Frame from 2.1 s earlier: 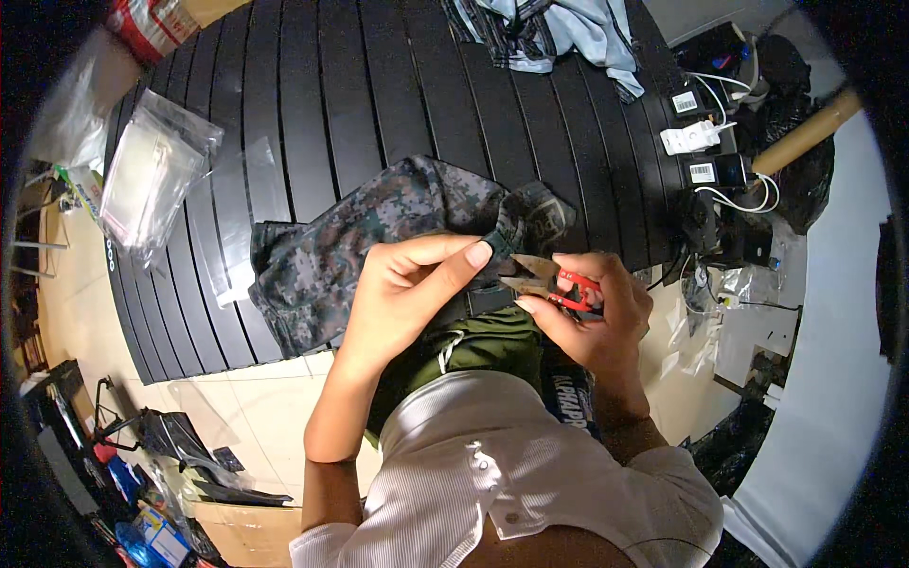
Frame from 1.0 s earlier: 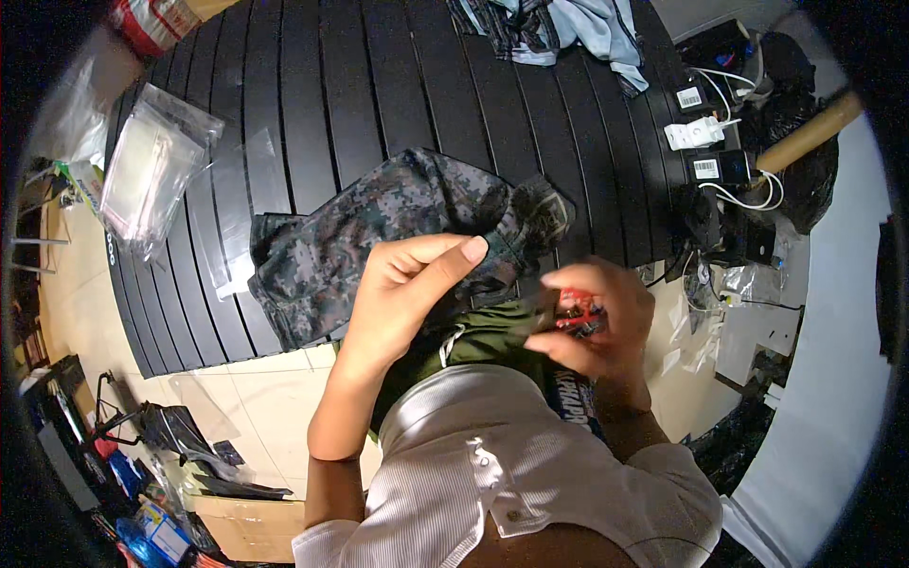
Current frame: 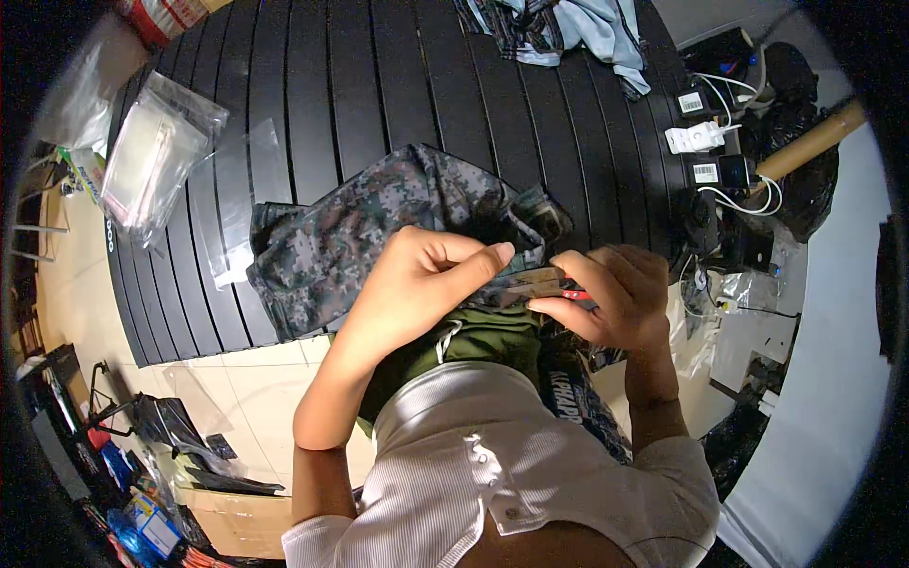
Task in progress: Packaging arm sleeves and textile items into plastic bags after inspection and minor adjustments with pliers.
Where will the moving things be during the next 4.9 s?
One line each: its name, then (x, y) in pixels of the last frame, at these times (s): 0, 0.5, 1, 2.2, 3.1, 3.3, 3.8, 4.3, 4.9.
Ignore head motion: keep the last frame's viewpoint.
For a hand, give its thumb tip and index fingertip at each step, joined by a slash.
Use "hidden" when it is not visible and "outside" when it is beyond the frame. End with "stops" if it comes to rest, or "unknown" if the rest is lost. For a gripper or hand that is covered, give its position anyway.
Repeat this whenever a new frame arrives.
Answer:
pair of camouflage arm sleeves: (386, 207) (381, 210) (380, 211) (377, 211) (376, 218) (372, 217) (368, 218) (373, 221) (433, 221)
red thread snips: (557, 285) (547, 289) (580, 275) (553, 273) (557, 284) (552, 283) (543, 282) hidden hidden
left hand: (501, 250)/(460, 289) (508, 253)/(468, 292) (507, 244)/(482, 284) (505, 242)/(467, 283) (503, 235)/(467, 286) (505, 234)/(470, 287) (504, 236)/(465, 286) (508, 235)/(487, 287) (390, 231)/(373, 212)
right hand: (536, 304)/(565, 265) (538, 307)/(562, 269) (555, 299)/(592, 249) (542, 301)/(568, 254) (538, 299)/(571, 258) (539, 297)/(571, 254) (537, 299)/(569, 257) (573, 290)/(575, 229) (572, 223)/(577, 217)

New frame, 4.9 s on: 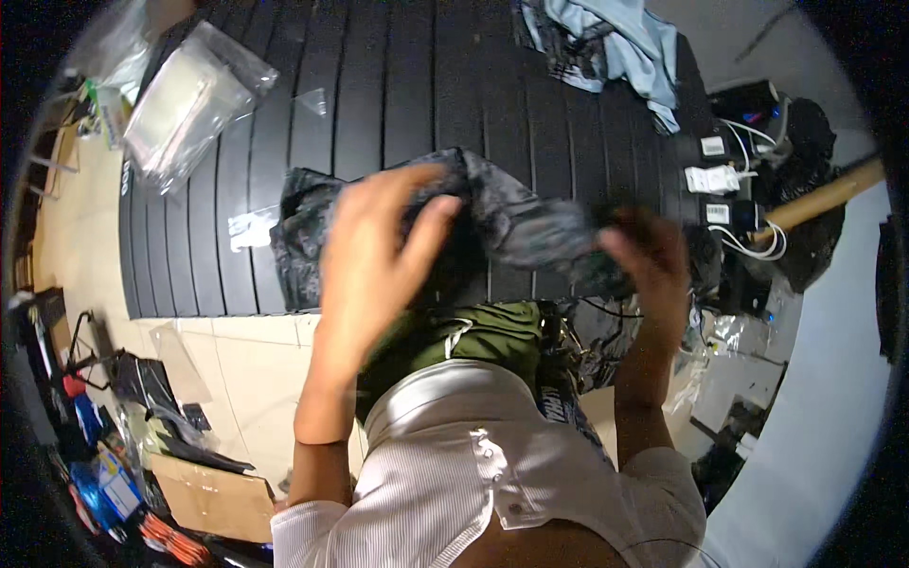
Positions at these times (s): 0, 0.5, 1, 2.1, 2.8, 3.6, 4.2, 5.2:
pair of camouflage arm sleeves: (480, 213) (475, 210) (469, 214) (488, 199) (472, 180) (475, 155) (480, 114) (475, 170)
left hand: (439, 214)/(423, 194) (262, 280)/(249, 280) (226, 141)/(244, 155) (300, 164)/(296, 180) (186, 169)/(193, 174) (133, 154)/(139, 151) (168, 199)/(164, 192) (274, 125)/(262, 113)
right hand: (605, 238)/(608, 233) (720, 205)/(715, 208) (694, 118)/(689, 131) (637, 143)/(646, 150) (721, 165)/(702, 137) (738, 176)/(737, 168) (738, 209)/(734, 201) (642, 158)/(646, 159)

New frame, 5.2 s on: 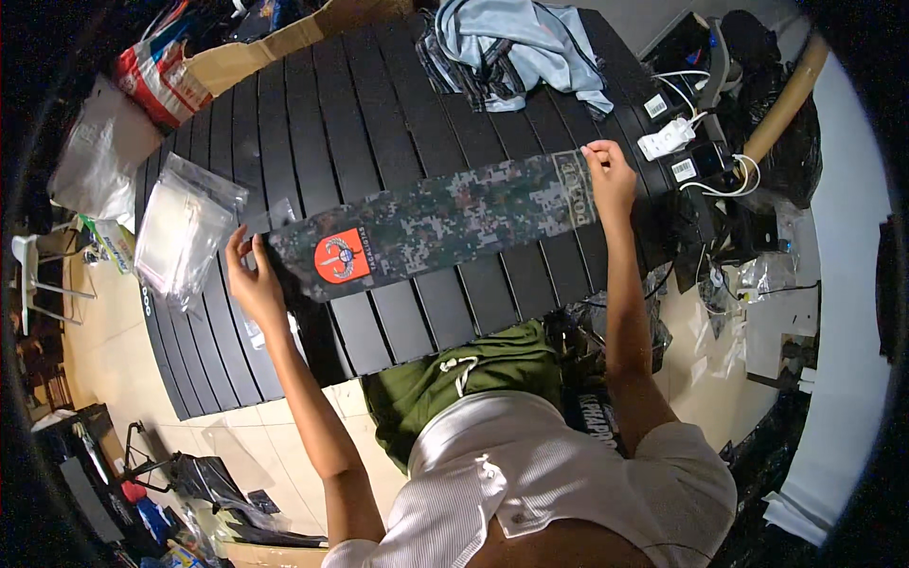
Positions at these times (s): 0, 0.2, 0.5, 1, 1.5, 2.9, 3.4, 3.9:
pair of camouflage arm sleeves: (433, 224) (436, 224) (444, 220) (449, 218) (435, 223) (438, 216) (413, 217) (430, 219)
left hand: (258, 236)/(245, 228) (258, 234)/(249, 226) (270, 241)/(259, 223) (318, 243)/(302, 214) (515, 217)/(517, 202) (319, 235)/(304, 207) (461, 202)/(468, 190) (549, 166)/(552, 181)
right hand: (588, 150)/(593, 150) (586, 149)/(593, 150) (593, 152)/(601, 144) (587, 183)/(609, 168) (581, 185)/(594, 193) (564, 171)/(573, 140) (577, 188)/(601, 186) (546, 217)/(549, 193)

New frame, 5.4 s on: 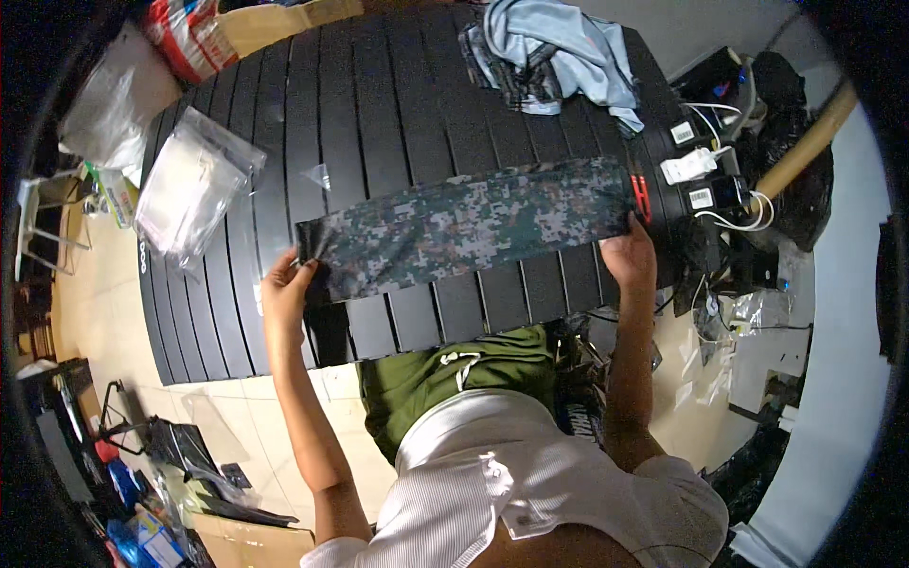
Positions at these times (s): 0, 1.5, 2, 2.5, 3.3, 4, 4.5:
pair of camouflage arm sleeves: (469, 227) (461, 233) (466, 233) (479, 230) (400, 257) (407, 248) (452, 253)
left hand: (311, 262)/(305, 246) (309, 263)/(310, 290) (300, 274)/(290, 272) (371, 249)/(361, 217) (333, 258)/(350, 261) (438, 299)/(420, 276) (438, 290)/(428, 271)
right hand: (631, 209)/(618, 193) (631, 209)/(619, 194) (634, 212)/(623, 196) (643, 206)/(629, 190) (477, 319)/(470, 265) (476, 196)/(459, 169) (540, 301)/(536, 267)

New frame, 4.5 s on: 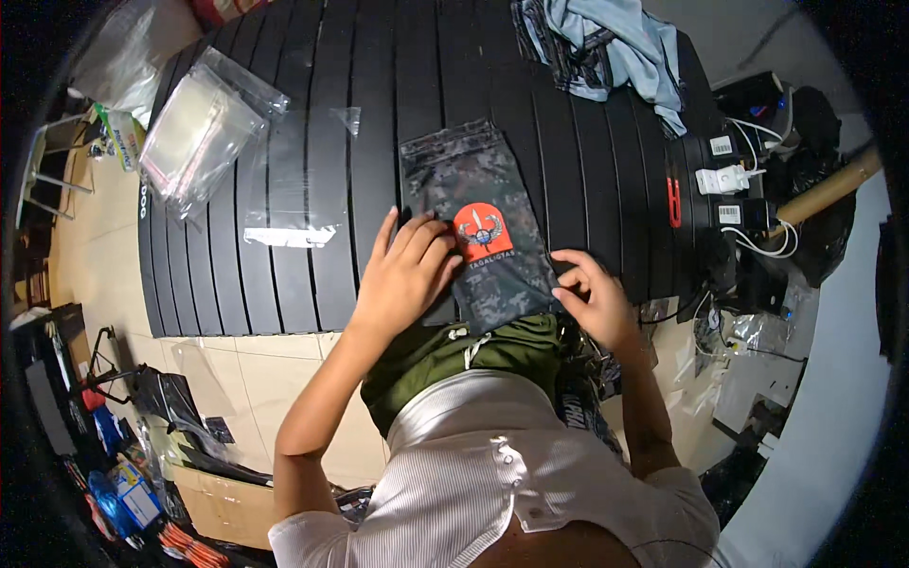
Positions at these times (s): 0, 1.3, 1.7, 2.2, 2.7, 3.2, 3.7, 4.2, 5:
pair of camouflage arm sleeves: (479, 227) (487, 210) (484, 200) (493, 178) (480, 180) (478, 179) (477, 180) (478, 182) (459, 153)
left hand: (459, 264)/(451, 243) (433, 183)/(419, 179) (431, 166)/(413, 156) (449, 192)/(444, 162) (441, 244)/(445, 219) (441, 228)/(423, 232) (440, 217)/(429, 183) (437, 228)/(410, 185) (457, 208)/(443, 183)
right hand: (562, 289)/(563, 255) (521, 167)/(520, 163) (506, 150)/(510, 128) (524, 185)/(525, 158) (520, 244)/(520, 215) (525, 232)/(527, 224) (519, 228)/(521, 216) (567, 245)/(552, 226) (482, 148)/(492, 164)

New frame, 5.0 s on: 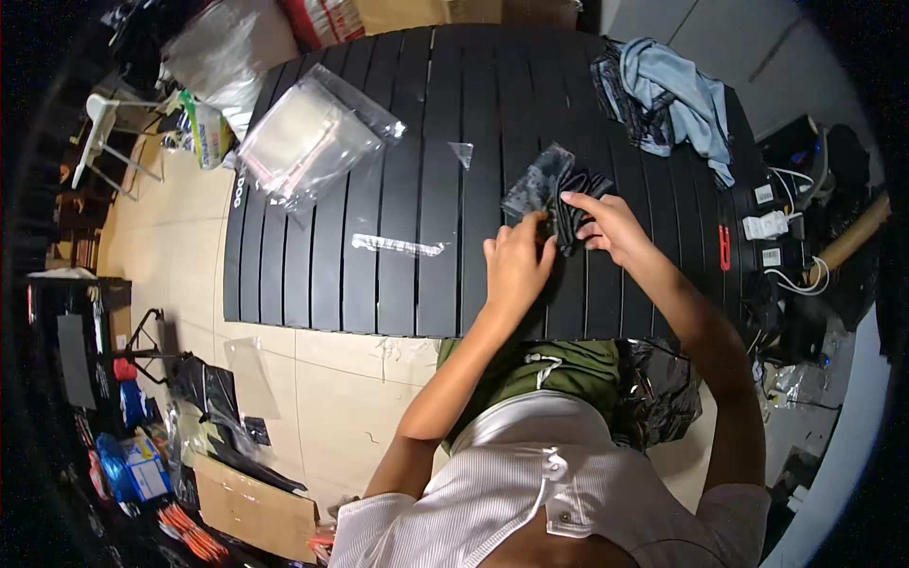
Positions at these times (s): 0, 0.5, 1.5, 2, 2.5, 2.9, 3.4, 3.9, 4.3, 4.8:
pair of camouflage arm sleeves: (554, 193) (545, 194) (603, 220) stops
single clear plastic bag: (413, 195) (413, 195) (493, 217) (480, 228) (513, 250) (553, 301) (532, 310) (541, 317) (543, 298) (531, 301)
left hand: (545, 241)/(535, 219) (431, 253)/(420, 245) (439, 253)/(429, 240) (444, 251)/(454, 245) (520, 293)/(479, 226) (539, 291)/(532, 268) (544, 278)/(539, 279) (547, 294)/(538, 285) (520, 304)/(523, 287) (501, 293)/(505, 277)
right hand: (569, 191)/(574, 207) (594, 183)/(594, 210) (502, 300)/(497, 269) (508, 291)/(506, 278) (552, 272)/(545, 281) (570, 281)/(558, 258) (563, 281)/(568, 254) (576, 270)/(566, 274) (593, 248)/(584, 257) (595, 242)/(583, 249)

